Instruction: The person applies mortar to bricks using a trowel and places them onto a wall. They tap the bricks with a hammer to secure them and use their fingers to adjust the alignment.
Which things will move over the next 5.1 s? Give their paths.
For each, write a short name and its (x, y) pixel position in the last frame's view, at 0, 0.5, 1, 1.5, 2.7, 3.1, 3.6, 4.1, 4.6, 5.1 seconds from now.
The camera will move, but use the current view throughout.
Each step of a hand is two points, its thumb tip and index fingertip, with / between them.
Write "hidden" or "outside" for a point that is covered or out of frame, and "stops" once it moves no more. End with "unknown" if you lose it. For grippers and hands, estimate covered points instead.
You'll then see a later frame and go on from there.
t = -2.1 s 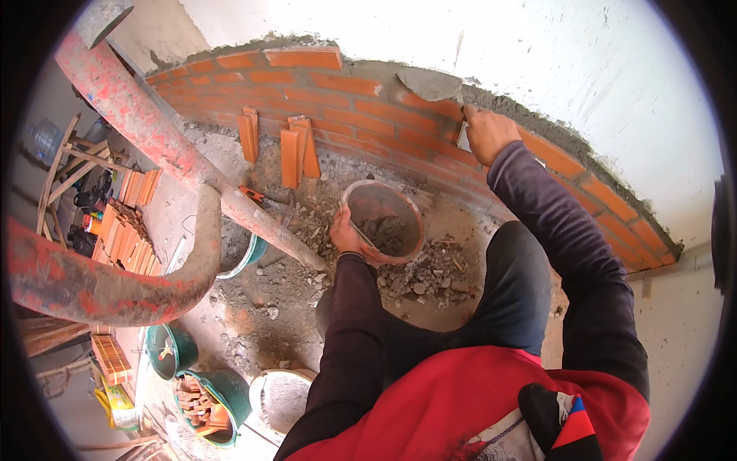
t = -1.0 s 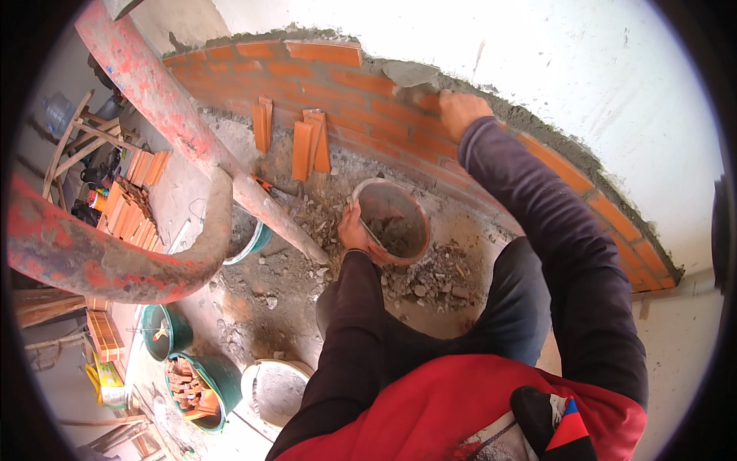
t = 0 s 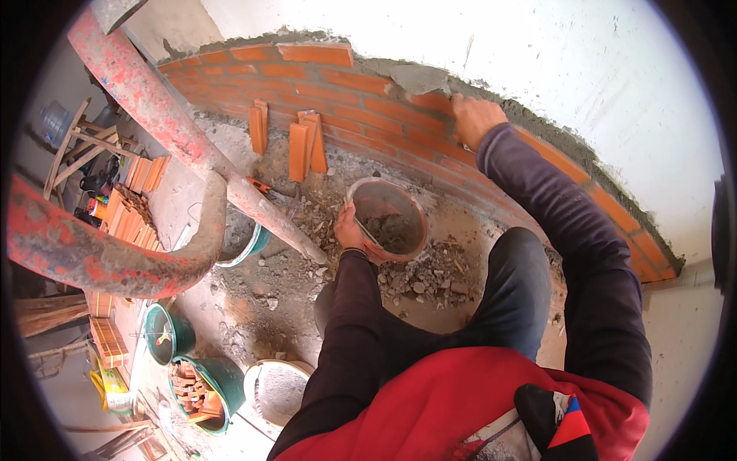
steel trowel with wooden handle: (424, 81) (461, 94) (494, 106) (468, 133) (425, 130) (458, 146) (432, 207) (439, 131) (439, 129) (473, 104)
left hand: (348, 204)/(346, 200) (350, 203)/(349, 199) (350, 204)/(349, 200) (347, 204)/(350, 200) (347, 207)/(353, 203) (346, 206)/(350, 202) (350, 199)/(358, 196) (335, 209)/(344, 208) (339, 210)/(343, 205) (361, 202)/(361, 198)
right hand: (465, 113)/(465, 105) (502, 129)/(499, 121) (535, 146)/(531, 138) (469, 180)/(472, 181) (430, 162)/(432, 173) (462, 183)/(462, 193) (473, 212)/(469, 205) (446, 159)/(443, 174) (444, 156)/(440, 172) (497, 147)/(496, 135)

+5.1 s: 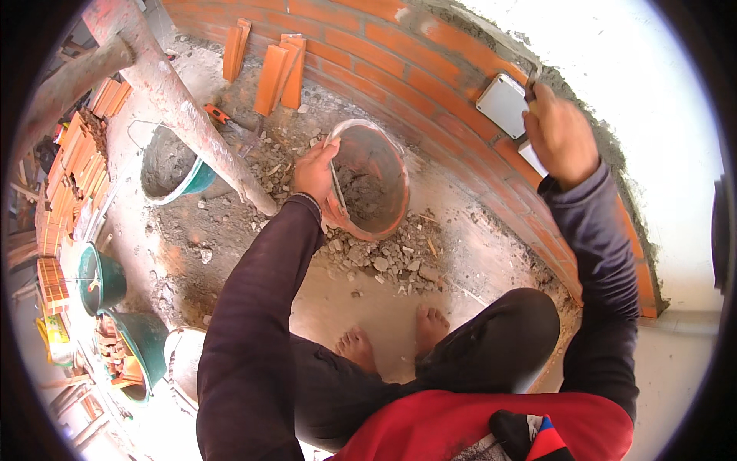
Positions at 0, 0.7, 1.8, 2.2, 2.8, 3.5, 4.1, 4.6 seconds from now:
steel trowel with wooden handle: (516, 52) (506, 38) (486, 250) (469, 257) (538, 208) (485, 157) (410, 126) (419, 132)
small pinkish mortar bucket: (366, 180) (370, 184) (405, 176) (420, 181) (482, 238) stops
pale bucket of dry cement: (183, 364) (183, 364) (183, 364) (183, 364) (183, 364) (183, 364) outside outside
left hand: (334, 141)/(335, 139) (345, 140)/(347, 139) (352, 135)/(368, 137) (392, 139)/(395, 140) (445, 203)/(449, 206) (171, 396)/(175, 404) outside (185, 338)/(182, 329)
right hand: (533, 112)/(536, 97) (547, 85)/(551, 83) (490, 284)/(491, 281) (482, 297)/(486, 296) (546, 268)/(535, 278) (507, 210)/(506, 222) (443, 158)/(446, 162) (437, 176)/(438, 182)

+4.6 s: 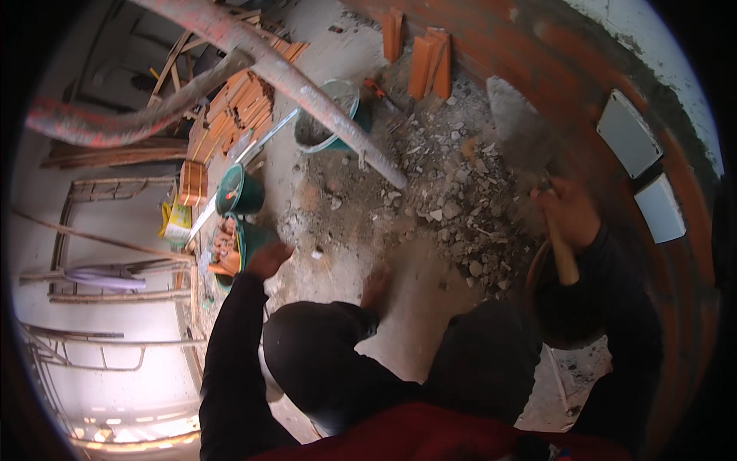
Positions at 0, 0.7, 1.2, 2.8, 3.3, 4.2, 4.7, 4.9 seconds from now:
steel trowel with wooden handle: (525, 144) (554, 198) (547, 224) (358, 184) (335, 149) (347, 122) (319, 136) (320, 136)
ribbed orange brick tile: (420, 68) (424, 65) (408, 74) (323, 154) (333, 200) (323, 232) stops
left hand: (287, 257)/(289, 250) (428, 66)/(415, 38) (409, 61)/(399, 46) (298, 144)/(309, 140) (311, 189)/(327, 180) (298, 229)/(314, 215) stops
right hand: (534, 196)/(536, 203) (535, 257)/(543, 268) (510, 292)/(520, 311) (370, 251)/(384, 256) (349, 198)/(359, 205) (357, 125)/(365, 128) (328, 134)/(332, 125) (327, 126)/(329, 119)

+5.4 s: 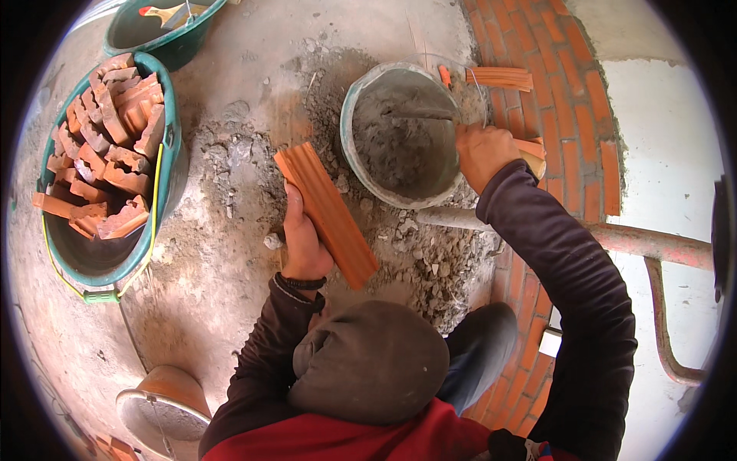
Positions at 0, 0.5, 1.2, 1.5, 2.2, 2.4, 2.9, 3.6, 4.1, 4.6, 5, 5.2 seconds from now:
steel trowel with wooden handle: (428, 115) (428, 121) (418, 158) (417, 169) (440, 175) (447, 187) (457, 199) (450, 207) (462, 217) (467, 220) (482, 223) (486, 222)
ribbed orange brick tile: (327, 214) (325, 210) (335, 205) (338, 206) (334, 188) (359, 186) (376, 194) (402, 193) (404, 198) (406, 204) (411, 206) (412, 209)
left hand: (285, 187)/(323, 179) (287, 184)/(326, 174) (292, 175)/(330, 161) (295, 176)/(332, 163) (291, 163)/(334, 149) (320, 153)/(362, 144) (342, 155)/(382, 151) (367, 164)/(407, 164) (368, 168)/(406, 160) (373, 173)/(416, 166) (380, 173)/(420, 167) (381, 171)/(422, 165)
right hand: (472, 146)/(472, 140) (466, 147)/(467, 146) (460, 176)/(455, 173) (461, 193)/(458, 180) (469, 224)/(469, 231) (467, 235)/(469, 245) (479, 246)/(472, 254) (445, 310)/(450, 270) (447, 318)/(455, 278) (454, 319)/(461, 278) (464, 325)/(463, 283) (466, 325)/(465, 284)

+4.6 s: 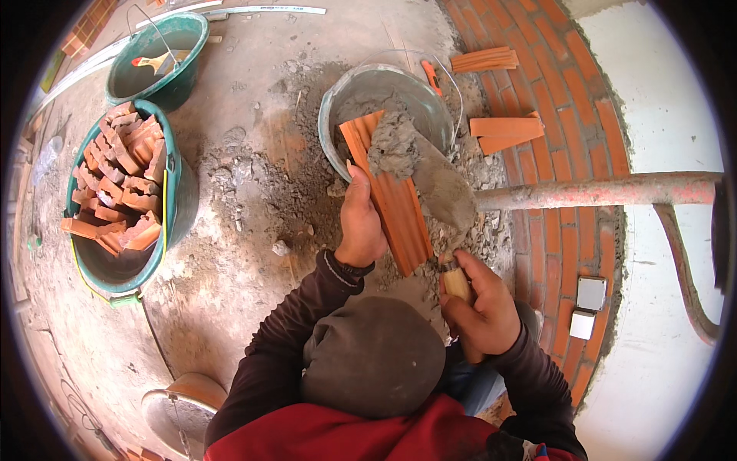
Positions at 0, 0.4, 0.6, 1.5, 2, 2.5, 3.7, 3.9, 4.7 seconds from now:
steel trowel with wooden handle: (446, 198) (460, 197) (464, 196) (481, 200) (462, 234) (446, 239) (448, 194) (462, 131) (410, 137)
ribbed orange brick tile: (387, 194) (392, 194) (392, 196) (397, 197) (389, 187) (389, 198) (364, 201) (336, 198) (323, 200)
left hand: (349, 169)/(392, 157) (354, 167)/(396, 156) (354, 165)/(397, 154) (357, 161)/(402, 156) (347, 154)/(386, 139) (346, 154)/(383, 145) (331, 151)/(367, 147) (295, 158)/(332, 149) (285, 174)/(307, 159)
right hand: (446, 301)/(451, 258) (456, 305)/(451, 262) (459, 305)/(453, 262) (465, 315)/(462, 275) (461, 334)/(464, 305) (450, 326)/(460, 294) (511, 236)/(521, 233) (512, 186)/(521, 184) (446, 146)/(447, 147)

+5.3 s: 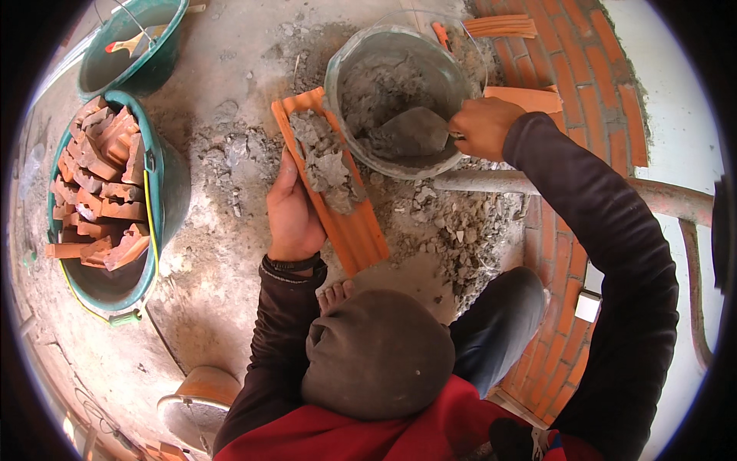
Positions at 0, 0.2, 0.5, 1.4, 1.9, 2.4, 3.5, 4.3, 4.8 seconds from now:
steel trowel with wooden handle: (417, 133) (422, 136) (421, 143) (467, 193) (461, 213) (466, 224) (473, 232) (437, 85) (422, 95)
ribbed orange brick tile: (332, 181) (326, 181) (298, 177) (336, 115) (353, 132) (350, 134) (343, 141) (308, 176) (309, 173)
left hand: (284, 153)/(312, 133) (279, 155)/(308, 132) (243, 159)/(270, 125) (276, 104)/(312, 67) (285, 125)/(318, 90) (286, 123)/(323, 89) (286, 117)/(327, 95) (252, 155)/(285, 135) (249, 152)/(284, 131)
right hand: (462, 140)/(472, 134) (463, 146)/(468, 137) (466, 154)/(479, 161) (481, 291)/(487, 261) (463, 312)/(473, 277) (463, 323)/(474, 290) (525, 303)/(527, 302) (476, 106)/(481, 107) (467, 109)/(468, 110)

